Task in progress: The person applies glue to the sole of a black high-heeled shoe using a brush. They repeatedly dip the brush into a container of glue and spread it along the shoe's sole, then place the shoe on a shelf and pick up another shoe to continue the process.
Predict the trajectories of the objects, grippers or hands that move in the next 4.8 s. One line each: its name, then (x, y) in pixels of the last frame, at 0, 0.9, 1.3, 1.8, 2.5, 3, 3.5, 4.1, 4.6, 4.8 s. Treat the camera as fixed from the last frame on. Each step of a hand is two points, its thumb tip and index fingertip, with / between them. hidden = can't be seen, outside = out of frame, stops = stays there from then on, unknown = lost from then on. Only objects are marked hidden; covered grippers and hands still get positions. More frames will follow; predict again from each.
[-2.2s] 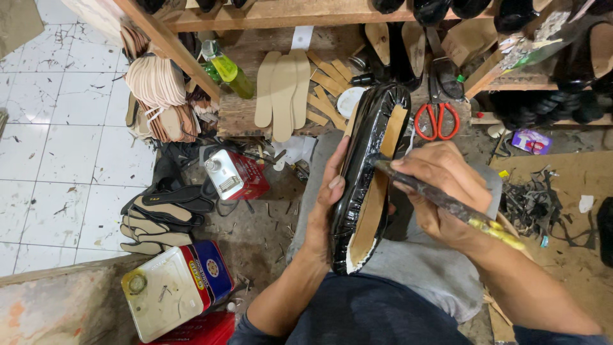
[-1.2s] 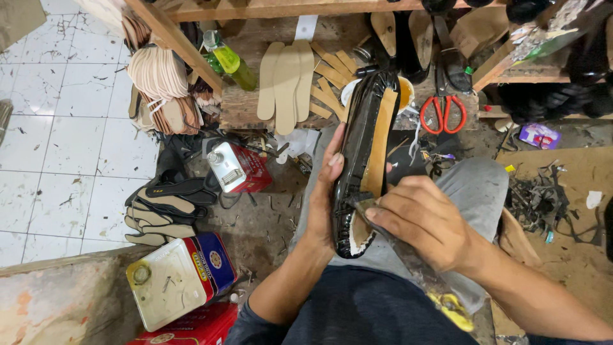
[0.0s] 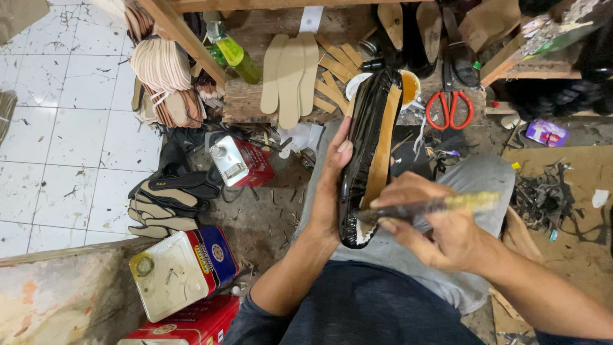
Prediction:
glossy black shoe with tan underside: (371, 158) (377, 157) (380, 159) (383, 163) (350, 179) (329, 169) (329, 165) (383, 153) (387, 157) (386, 158)
glue brush with yellow-tipped handle: (426, 207) (438, 165) (456, 144) (465, 132) (482, 121) (411, 84) (422, 80) (475, 186) (500, 193) (500, 211)
left hand: (344, 148)/(351, 117) (354, 153)/(355, 116) (354, 155)/(358, 117) (354, 159)/(364, 122) (319, 164)/(338, 143) (332, 202)/(308, 152) (355, 189)/(298, 149) (392, 191)/(353, 162) (395, 200)/(361, 174) (396, 201)/(361, 177)
right hand: (377, 223)/(374, 204) (394, 197)/(396, 183) (405, 170)/(407, 161) (414, 158)/(415, 148) (427, 134)/(427, 123) (403, 97)/(411, 90) (416, 98)/(427, 91) (409, 172)/(418, 155) (425, 183)/(433, 165) (423, 186)/(430, 168)

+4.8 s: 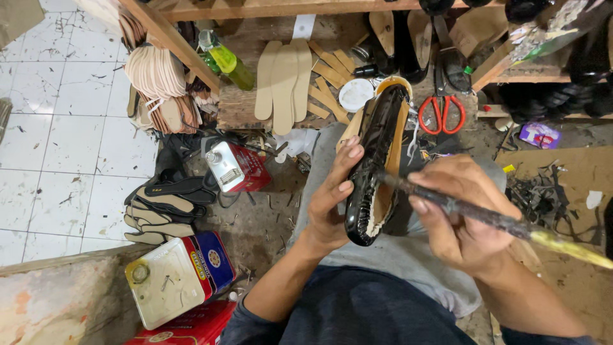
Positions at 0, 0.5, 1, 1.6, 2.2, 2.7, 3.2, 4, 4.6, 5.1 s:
glossy black shoe with tan underside: (376, 165) (376, 169) (375, 170) (368, 169) (313, 174) (317, 173) (372, 163) (371, 168) stops
glue brush with yellow-tipped handle: (488, 218) (473, 264) (462, 264) (451, 266) (412, 85) (417, 91) (473, 186) (488, 199) (475, 242) (473, 220)
left hand: (388, 207)/(352, 185) (388, 211)/(347, 186) (389, 212)/(347, 184) (383, 209)/(340, 178) (338, 204)/(285, 163) (341, 202)/(288, 162) (386, 206)/(349, 185) (387, 207)/(349, 183) (386, 208)/(347, 176) (389, 206)/(350, 173)
right hand: (413, 193)/(419, 176) (396, 218)/(408, 203) (400, 228)/(404, 202) (398, 229)/(394, 210) (401, 98)/(412, 96) (408, 100)/(421, 95) (416, 178)/(422, 159) (411, 187)/(413, 170) (403, 202)/(406, 195) (401, 189)/(408, 181)

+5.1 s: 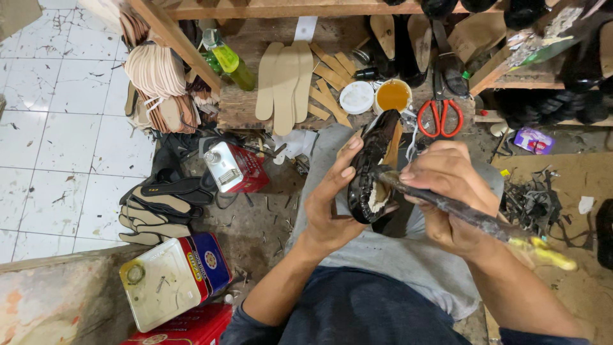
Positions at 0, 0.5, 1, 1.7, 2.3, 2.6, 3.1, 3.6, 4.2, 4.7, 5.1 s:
glossy black shoe with tan underside: (374, 169) (373, 169) (376, 172) (385, 172) (388, 173) (389, 174) (390, 175) (390, 176) (390, 178) (388, 181) (388, 186)
glue brush with yellow-tipped handle: (474, 218) (475, 244) (479, 232) (483, 217) (487, 231) (487, 223) (489, 237) (492, 237) (482, 247) (473, 254) (480, 249)
left hand: (390, 205)/(353, 171) (389, 205)/(352, 168) (392, 206)/(354, 162) (401, 209)/(364, 161) (405, 212)/(369, 163) (404, 212)/(369, 164) (404, 213)/(372, 162) (404, 213)/(372, 161) (405, 218)/(372, 162) (404, 223)/(372, 161) (404, 227)/(374, 157)
right hand: (402, 188)/(410, 179) (405, 197)/(404, 192) (406, 192)/(409, 186) (415, 184)/(421, 178) (411, 192)/(421, 185) (413, 189)/(422, 179) (412, 198)/(423, 189) (418, 193)/(426, 187) (412, 200)/(419, 196) (423, 226)/(419, 195) (422, 212)/(418, 195)

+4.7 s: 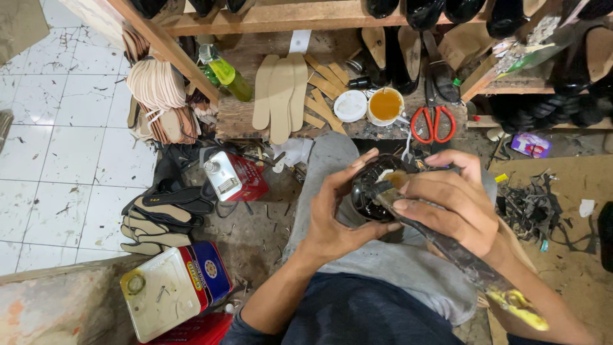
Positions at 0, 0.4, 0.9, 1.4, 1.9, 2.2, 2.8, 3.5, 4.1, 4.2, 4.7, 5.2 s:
glossy black shoe with tan underside: (379, 187) (379, 192) (381, 194) (387, 201) (390, 237) (387, 250) (388, 251) (379, 241) (373, 233) (371, 233) stops
glue brush with yellow-tipped handle: (460, 257) (467, 252) (464, 257) (473, 269) (470, 283) (464, 300) (471, 289) (452, 271) (466, 148) (456, 140) (468, 150) (493, 188)
left hand: (396, 227)/(363, 167) (396, 231)/(365, 163) (397, 235)/(370, 161) (398, 242)/(375, 164) (390, 256)/(374, 181) (386, 266)/(376, 189) (387, 263)/(379, 188) (370, 244)/(372, 183) (370, 242)/(371, 175) (367, 242)/(372, 174) (369, 246)/(375, 174) (356, 239)/(369, 176)
right hand: (411, 230)/(407, 200) (411, 216)/(406, 200) (414, 216)/(409, 200) (419, 217)/(418, 210) (416, 234)/(415, 223) (420, 250)/(413, 234) (414, 241)/(412, 225) (406, 221)/(401, 207) (414, 186)/(411, 171) (416, 176)/(412, 164) (426, 178)/(419, 167) (422, 183)/(429, 168)

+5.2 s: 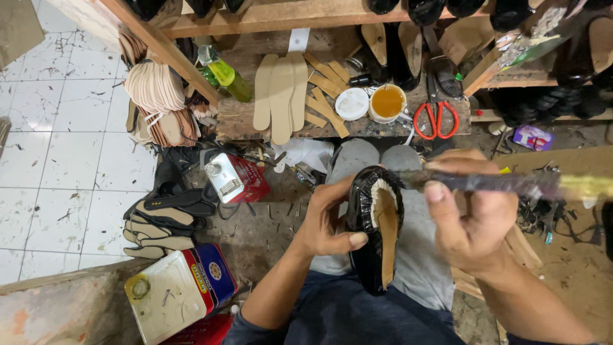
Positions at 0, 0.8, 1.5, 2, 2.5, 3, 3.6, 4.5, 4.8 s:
glossy black shoe with tan underside: (375, 229) (347, 217) (350, 206) (366, 204) (367, 208) (368, 210) (366, 212) (361, 212) (361, 211)
glue brush with yellow-tipped handle: (503, 184) (403, 96) (408, 96) (481, 128) (482, 143) (480, 144) (458, 174) (456, 191) (448, 202)
left hand: (363, 238)/(374, 174) (315, 196)/(334, 177) (321, 184)/(331, 159) (345, 188)/(342, 155) (351, 204)/(346, 163) (355, 209)/(350, 167) (346, 202)/(344, 163) (342, 196)/(340, 158) (341, 191)/(342, 156)
right hand: (430, 180)/(437, 165) (396, 107)/(406, 102) (401, 111)/(413, 105) (421, 134)/(424, 123) (416, 143)/(422, 127) (412, 140)/(419, 124) (401, 148)/(407, 135) (403, 160)/(401, 152) (401, 168)/(397, 160)

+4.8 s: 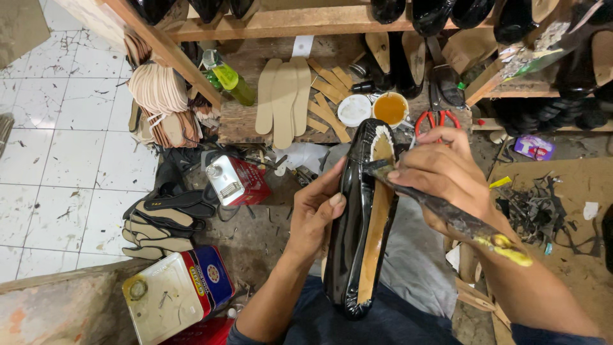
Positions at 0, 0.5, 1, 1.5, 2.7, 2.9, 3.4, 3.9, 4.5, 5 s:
glossy black shoe with tan underside: (361, 218) (361, 221) (358, 218) (364, 221) (347, 205) (352, 206) (351, 207) (362, 206) (355, 204) (355, 203)
glue brush with yellow-tipped handle: (448, 213) (442, 215) (439, 218) (478, 111) (407, 96) (400, 105) (414, 96) (468, 143) (452, 169) (447, 187)
left hand: (342, 198)/(344, 162) (339, 192)/(345, 158) (337, 192)/(347, 159) (347, 196)/(353, 162) (319, 185)/(339, 167) (325, 187)/(343, 166) (327, 189)/(338, 167) (342, 191)/(348, 162) (339, 193)/(343, 157) (337, 193)/(344, 155)
right hand: (402, 177)/(398, 170) (401, 189)/(395, 172) (400, 194)/(390, 180) (416, 143)/(416, 132) (397, 108)/(409, 106) (392, 114)/(404, 113) (403, 112)/(417, 108) (421, 150)/(423, 135) (403, 168)/(404, 151) (400, 173)/(399, 160)

